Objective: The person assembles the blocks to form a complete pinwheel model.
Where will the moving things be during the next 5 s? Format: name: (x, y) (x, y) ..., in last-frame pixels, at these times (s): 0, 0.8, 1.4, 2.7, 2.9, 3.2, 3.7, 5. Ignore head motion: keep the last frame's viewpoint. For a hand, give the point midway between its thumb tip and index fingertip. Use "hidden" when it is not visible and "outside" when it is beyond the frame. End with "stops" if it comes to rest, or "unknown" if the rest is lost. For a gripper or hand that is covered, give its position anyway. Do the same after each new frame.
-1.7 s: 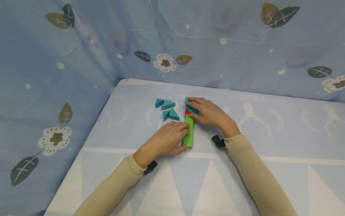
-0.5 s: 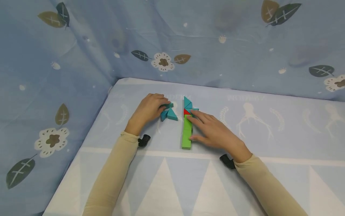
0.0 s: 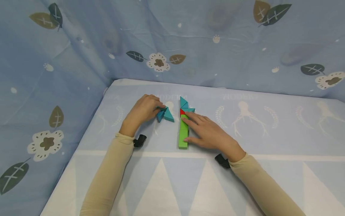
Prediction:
small teal triangular block: hidden (155, 103) (162, 106) (166, 106) (167, 106) (170, 105) (172, 105) (179, 105)
left hand: (160, 110) (151, 103) (158, 106) (161, 106) (162, 107) (164, 107) (169, 107) (175, 109)

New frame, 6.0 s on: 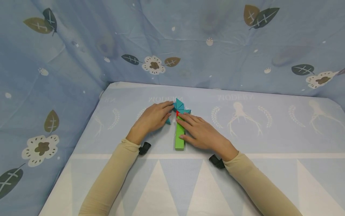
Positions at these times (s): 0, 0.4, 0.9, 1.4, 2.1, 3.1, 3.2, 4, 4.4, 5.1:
large teal triangular block: (168, 121) (168, 121) (168, 121) (168, 121) (168, 121) (165, 117) (166, 117) (169, 117) (168, 115) (170, 114)

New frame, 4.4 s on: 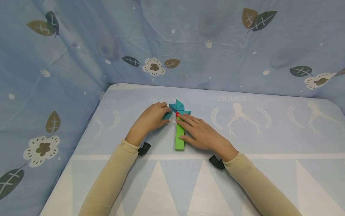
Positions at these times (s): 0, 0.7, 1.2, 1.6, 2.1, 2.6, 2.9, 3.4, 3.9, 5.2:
left hand: (168, 118) (165, 116) (164, 116) (166, 122) (167, 119) (168, 118) (168, 118) (169, 117) (169, 117) (155, 118)

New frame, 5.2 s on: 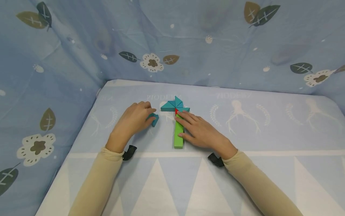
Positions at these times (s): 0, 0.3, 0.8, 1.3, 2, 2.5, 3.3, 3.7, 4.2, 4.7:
small teal triangular block: (155, 119) (154, 120) (155, 120) (158, 119) (163, 117) (164, 115) (166, 115) (167, 114) (169, 112) (170, 112)
left hand: (153, 116) (154, 121) (153, 122) (155, 121) (160, 122) (163, 121) stops

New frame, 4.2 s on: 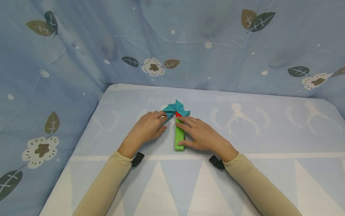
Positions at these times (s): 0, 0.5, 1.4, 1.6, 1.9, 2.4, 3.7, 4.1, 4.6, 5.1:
large teal triangular block: hidden hidden hidden hidden hidden (152, 118) (154, 124) (155, 125) (158, 126) (164, 126)
left hand: (166, 124) (166, 123) (168, 123) (168, 123) (169, 122) (152, 117) (149, 127) (151, 128) (153, 130) (161, 129)

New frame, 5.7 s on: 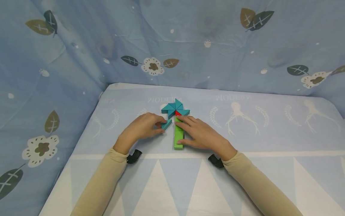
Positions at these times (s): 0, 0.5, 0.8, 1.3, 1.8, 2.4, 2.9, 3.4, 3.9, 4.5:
large teal triangular block: (167, 125) (167, 124) (167, 124) (169, 124) (170, 123) (171, 121) stops
left hand: (163, 129) (163, 130) (163, 130) (165, 128) (165, 131) (167, 129) (169, 128) stops
right hand: (175, 134) (175, 134) (175, 134) (175, 134) (175, 134) (175, 134) (175, 130) (180, 123) (178, 125) (178, 126)

